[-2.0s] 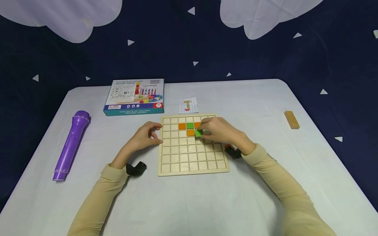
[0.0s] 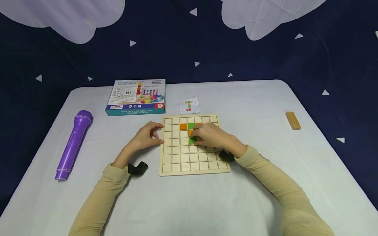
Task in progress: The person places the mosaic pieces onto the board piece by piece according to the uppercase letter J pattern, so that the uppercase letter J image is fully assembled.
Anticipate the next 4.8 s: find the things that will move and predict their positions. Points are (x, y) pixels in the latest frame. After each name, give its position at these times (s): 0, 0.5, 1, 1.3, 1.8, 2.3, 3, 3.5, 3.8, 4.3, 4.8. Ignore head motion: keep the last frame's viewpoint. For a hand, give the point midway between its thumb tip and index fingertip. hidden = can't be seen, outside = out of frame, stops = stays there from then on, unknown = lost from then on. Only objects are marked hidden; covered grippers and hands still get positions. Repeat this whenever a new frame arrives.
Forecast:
orange square tile: hidden hidden hidden (230, 148) (230, 148) (230, 148) (230, 147) (231, 144) (228, 142) (220, 142) (211, 142)
right hand: (193, 142) (198, 141) (208, 141) (215, 140) (225, 142) (230, 147) (231, 148) (232, 146) (229, 143) (221, 144) (211, 144)

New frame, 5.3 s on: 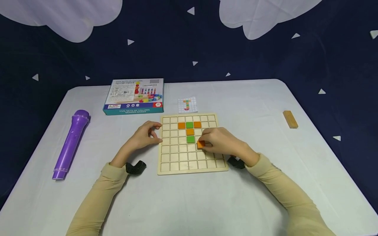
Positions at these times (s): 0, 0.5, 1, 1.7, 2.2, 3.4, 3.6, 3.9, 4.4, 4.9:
orange square tile: (201, 144) (197, 147) (194, 147) stops
right hand: (201, 146) (198, 148) (195, 148) (192, 150) (203, 147) (229, 150) (231, 154) (233, 156) (233, 156) (230, 152)

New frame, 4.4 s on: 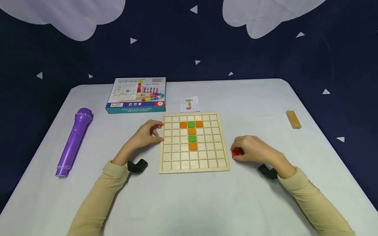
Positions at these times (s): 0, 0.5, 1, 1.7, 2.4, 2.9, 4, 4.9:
red quarter-circle tile: (235, 153) (231, 149) (221, 147) (205, 152) (196, 154) stops
right hand: (234, 156) (231, 151) (221, 149) (205, 154) (196, 156) (194, 157) (214, 147) (241, 148)

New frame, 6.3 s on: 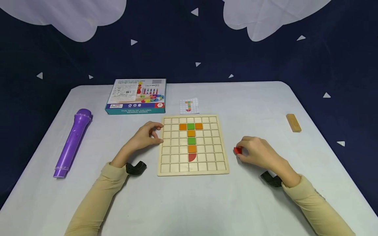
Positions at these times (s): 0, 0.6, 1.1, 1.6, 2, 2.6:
red quarter-circle tile: (237, 151) (223, 146) (206, 147) (193, 150) (185, 156) (183, 156)
right hand: (238, 153) (224, 148) (208, 149) (195, 153) (188, 157) (185, 158)

